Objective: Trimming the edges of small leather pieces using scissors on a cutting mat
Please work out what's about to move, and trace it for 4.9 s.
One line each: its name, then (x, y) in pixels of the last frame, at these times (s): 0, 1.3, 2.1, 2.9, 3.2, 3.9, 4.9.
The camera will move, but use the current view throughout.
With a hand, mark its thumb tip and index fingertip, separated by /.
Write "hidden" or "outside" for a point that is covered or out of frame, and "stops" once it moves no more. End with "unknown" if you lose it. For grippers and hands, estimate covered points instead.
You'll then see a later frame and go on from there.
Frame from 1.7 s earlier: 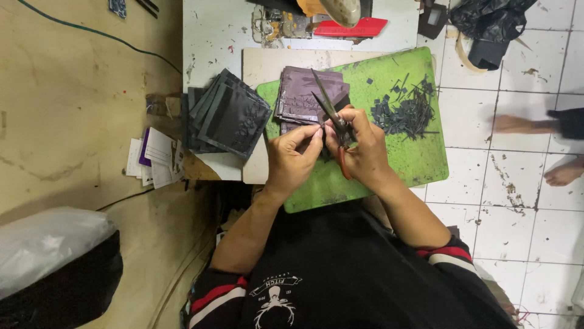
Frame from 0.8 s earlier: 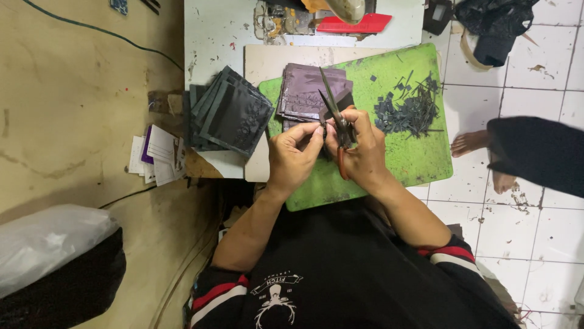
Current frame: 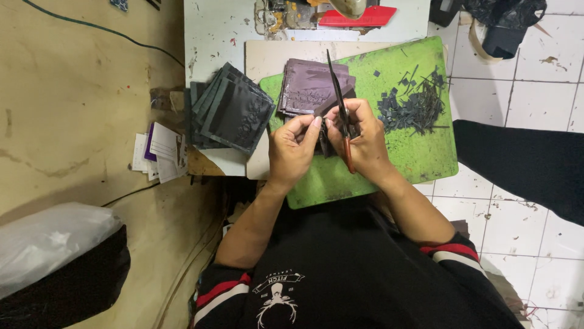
large scissors with orange handles: (344, 117) (335, 184) (333, 181) (337, 175) (337, 174) stops
left hand: (318, 122)/(322, 119) (288, 111)/(292, 112) (295, 113)/(298, 114) (296, 116)/(299, 113) stops
right hand: (329, 122)/(336, 113) (357, 180)/(326, 199) (351, 175)/(322, 190) (354, 171)/(327, 186) (352, 173)/(328, 186) (360, 166)/(328, 186) (363, 167)/(329, 186)

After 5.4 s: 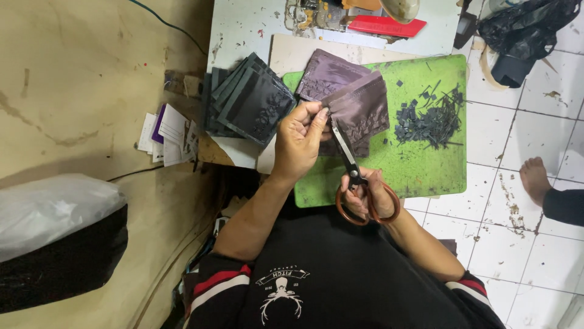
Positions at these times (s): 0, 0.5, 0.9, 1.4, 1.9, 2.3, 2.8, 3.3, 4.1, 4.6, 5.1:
large scissors with orange handles: (354, 173) (353, 171) (354, 170) (353, 170) (354, 170) (354, 169) (357, 169) (356, 168) (426, 128) (436, 124) (459, 124)
brown leather piece: (357, 107) (365, 104) (366, 103) (364, 107) (363, 109) (365, 109) (366, 112) (363, 112) (364, 126) (384, 139) (402, 136)
left hand: (326, 112)/(328, 107) (325, 111)/(329, 109) (326, 111)/(330, 110) (328, 112)/(332, 113) (327, 114)/(330, 116) (327, 112)/(332, 114) (333, 114)/(337, 117) (330, 112)/(336, 115) (332, 115)/(339, 116) (348, 130)/(347, 111) (362, 137)/(365, 132)
right hand: (381, 169)/(341, 186) (370, 169)/(337, 180) (367, 170)/(339, 182) (363, 171)/(340, 183) (368, 168)/(339, 183) (364, 169)/(340, 183) (375, 163)/(341, 180) (368, 165)/(342, 178) (414, 127)/(407, 128) (411, 133)/(421, 123) (429, 131)/(444, 125)

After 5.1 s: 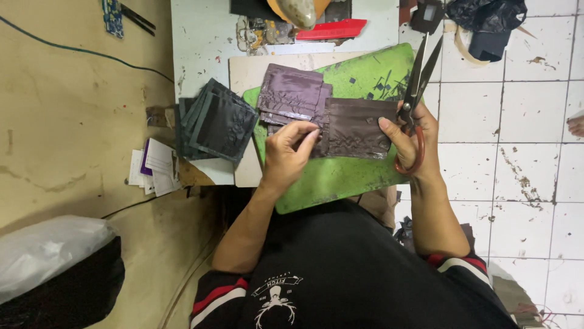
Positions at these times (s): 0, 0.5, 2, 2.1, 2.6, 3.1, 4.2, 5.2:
large scissors with orange handles: (409, 107) (410, 109) (406, 86) (405, 84) (377, 103) (369, 112) (356, 157) (374, 98)
brown leather piece: (360, 128) (361, 130) (355, 89) (357, 90) (329, 129) (223, 125) (221, 119) (221, 119)
brown leather piece: (291, 91) (291, 91) (291, 91) (291, 91) (291, 91) (291, 91) (296, 88) (327, 123)
left hand: (318, 135)/(319, 130) (324, 119)/(327, 112) (361, 133)/(358, 126) (369, 147)/(367, 145) (301, 126)/(301, 119) (211, 141)/(193, 145) (300, 92)/(259, 64) (278, 128)/(290, 121)
right hand: (382, 118)/(396, 110) (387, 117)/(399, 110) (379, 87)/(391, 80) (381, 87)/(393, 80) (356, 117)/(365, 103) (345, 124)/(353, 115) (353, 176)/(360, 153) (350, 107)/(359, 97)

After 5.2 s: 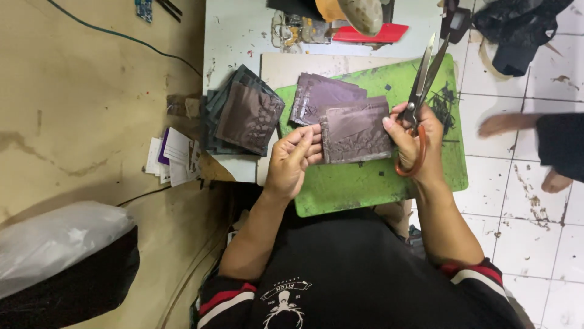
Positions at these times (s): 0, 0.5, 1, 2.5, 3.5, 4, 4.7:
large scissors with orange handles: (412, 111) (412, 110) (410, 103) (348, 143) (350, 138) (347, 130) (365, 122)
brown leather piece: (357, 132) (357, 129) (356, 125) (346, 116) stops
left hand: (310, 133)/(321, 127) (326, 151)/(321, 127) (324, 151)/(323, 138) (333, 147)/(335, 140) (332, 146)/(334, 141) (327, 137)/(330, 131) (331, 136)/(332, 132)
right hand: (385, 118)/(394, 109) (387, 114)/(396, 106) (384, 108)/(395, 101) (336, 149)/(347, 135) (340, 143)/(345, 133) (333, 137)/(340, 128) (343, 131)/(352, 120)

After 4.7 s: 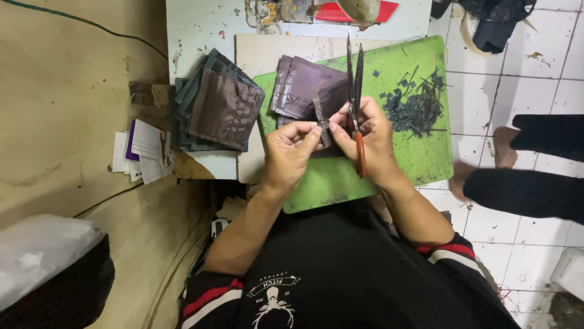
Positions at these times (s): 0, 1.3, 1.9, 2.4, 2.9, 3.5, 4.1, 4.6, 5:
large scissors with orange handles: (356, 114) (349, 146) (368, 152) (354, 151) (353, 153) (356, 151) (343, 155) (360, 146) (345, 155)
left hand: (318, 129)/(319, 123) (329, 143)/(326, 132) (332, 147)/(327, 135) (333, 150)/(330, 138) (332, 151)/(328, 137) (335, 154)/(330, 141) (335, 156)/(331, 142) (336, 151)/(331, 142) (344, 154)/(334, 143)
right hand: (332, 124)/(342, 112) (336, 150)/(346, 138) (343, 146)/(352, 134) (343, 159)/(350, 145) (343, 159)/(348, 144) (343, 156)/(353, 142) (351, 161)/(344, 146) (348, 153)/(357, 140) (347, 159)/(343, 143)

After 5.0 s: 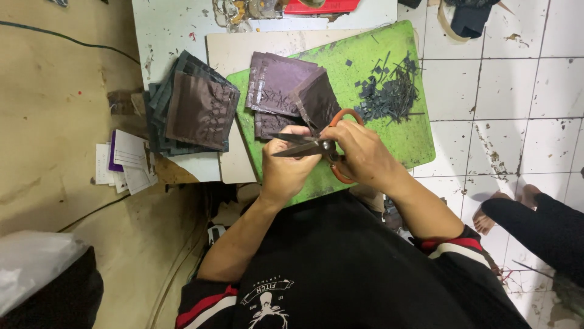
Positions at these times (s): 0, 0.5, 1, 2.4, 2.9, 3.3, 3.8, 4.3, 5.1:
large scissors with orange handles: (325, 146) (342, 131) (334, 136) (346, 135) (331, 131) (336, 130) (338, 123) (333, 124) (328, 119)
left hand: (323, 145)/(312, 135) (317, 137)/(314, 129) (309, 139)/(315, 143) (314, 137)/(316, 135) (316, 137)/(317, 129) (314, 135)/(317, 129) (310, 128)/(310, 123) stops
right hand: (328, 150)/(321, 134) (327, 135)/(333, 124) (325, 141)/(328, 127) (328, 132)/(334, 123) (323, 134)/(332, 125) (324, 131)/(331, 121) (322, 127)/(331, 117) (321, 126)/(330, 117) (315, 126)/(324, 116)

